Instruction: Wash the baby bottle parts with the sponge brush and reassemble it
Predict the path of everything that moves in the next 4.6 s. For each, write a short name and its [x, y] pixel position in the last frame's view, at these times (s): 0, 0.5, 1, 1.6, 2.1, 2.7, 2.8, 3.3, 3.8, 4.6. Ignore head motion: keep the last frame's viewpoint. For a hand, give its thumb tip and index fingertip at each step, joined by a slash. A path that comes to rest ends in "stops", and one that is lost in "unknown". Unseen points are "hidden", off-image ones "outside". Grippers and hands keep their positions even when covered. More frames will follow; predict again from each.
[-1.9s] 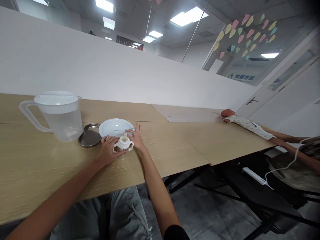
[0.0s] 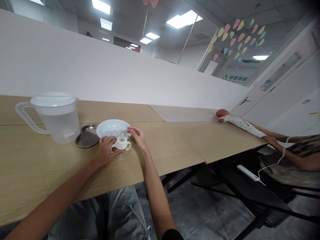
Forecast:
white screw collar ring: [122, 141] [122, 141] [123, 141] [127, 136] [137, 129] [131, 120] [131, 120] [131, 121] stops
clear nipple with straw: [122, 137] [122, 137] [125, 139] [130, 136] [139, 130] [134, 122] [134, 122] [133, 122] stops
right hand: [129, 130]/[127, 128] [125, 133]/[127, 127] [130, 138]/[121, 138] [124, 142]/[124, 132] [136, 132]/[134, 124] [128, 120]/[131, 117] [127, 121]/[130, 118] [127, 121]/[130, 119] [127, 122]/[131, 120] [126, 123]/[128, 121]

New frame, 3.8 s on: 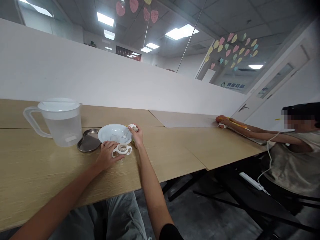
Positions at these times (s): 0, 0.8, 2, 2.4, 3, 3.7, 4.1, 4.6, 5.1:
white screw collar ring: [133, 127] [130, 128] [130, 127] [128, 128] [128, 128] [123, 136] stops
clear nipple with straw: [134, 129] [133, 129] [132, 128] [131, 128] [130, 129] [122, 136] stops
left hand: [124, 155]/[121, 147] [124, 154]/[121, 147] [125, 155]/[121, 144] [114, 144]/[113, 136] [113, 142]/[114, 138] [114, 142]/[115, 139] [114, 142]/[116, 140] stops
right hand: [129, 127]/[132, 125] [127, 128]/[129, 126] [127, 128]/[129, 125] [127, 128]/[128, 128] [126, 129]/[129, 129] [129, 133]/[125, 124] [124, 133]/[126, 129] [123, 135]/[124, 135] [124, 137]/[125, 136]

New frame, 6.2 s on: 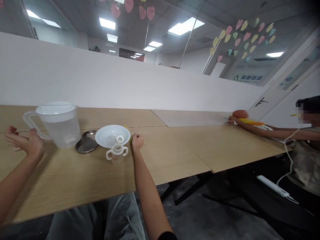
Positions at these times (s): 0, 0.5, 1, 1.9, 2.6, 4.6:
clear plastic pitcher with lid: [61, 125] [62, 123] [76, 117] [93, 119] [94, 120] hidden

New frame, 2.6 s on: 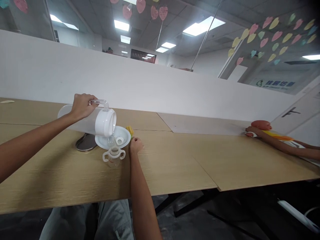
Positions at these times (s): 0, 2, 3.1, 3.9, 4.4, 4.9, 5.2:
clear plastic pitcher with lid: [92, 121] hidden hidden [62, 123] stops

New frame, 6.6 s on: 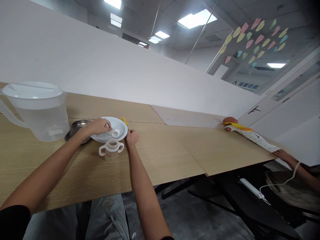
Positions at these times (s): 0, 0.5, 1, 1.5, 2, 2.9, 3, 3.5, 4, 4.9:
yellow sponge brush: [125, 123] [125, 123] [125, 123] [131, 122] [126, 112] [120, 113] stops
clear nipple with straw: [110, 129] [110, 129] [108, 128] [111, 112] [111, 106] [112, 109] [112, 109] [114, 109] [112, 110] [107, 105]
left hand: [111, 129]/[110, 130] [109, 129]/[110, 129] [108, 125]/[110, 125] [112, 111]/[111, 110] [109, 108]/[109, 107] [107, 110]/[108, 111] [107, 109]/[108, 110] [113, 111]/[112, 112] [110, 111]/[112, 112] [103, 106]/[105, 107]
right hand: [129, 130]/[127, 134] [129, 130]/[127, 134] [128, 130]/[127, 134] [131, 130]/[132, 129] [127, 125]/[127, 122] [124, 127]/[123, 123] stops

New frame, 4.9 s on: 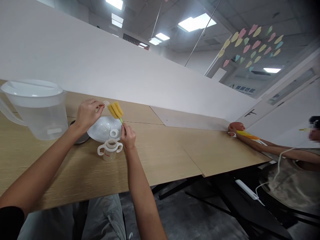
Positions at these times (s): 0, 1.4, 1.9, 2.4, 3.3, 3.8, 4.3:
yellow sponge brush: [117, 112] [118, 112] [119, 112] [119, 112] [117, 113] [117, 116] [114, 118]
clear nipple with straw: [106, 105] [82, 126] [81, 126] [79, 126] hidden hidden hidden
clear bottle cap: hidden [107, 130] [107, 130] [107, 129] [105, 101] [115, 113] [110, 115]
left hand: [103, 106]/[104, 107] [80, 126]/[80, 124] [90, 123]/[81, 124] [104, 132]/[110, 128] [100, 97]/[103, 95] [116, 110]/[114, 107] [113, 112]/[110, 109]

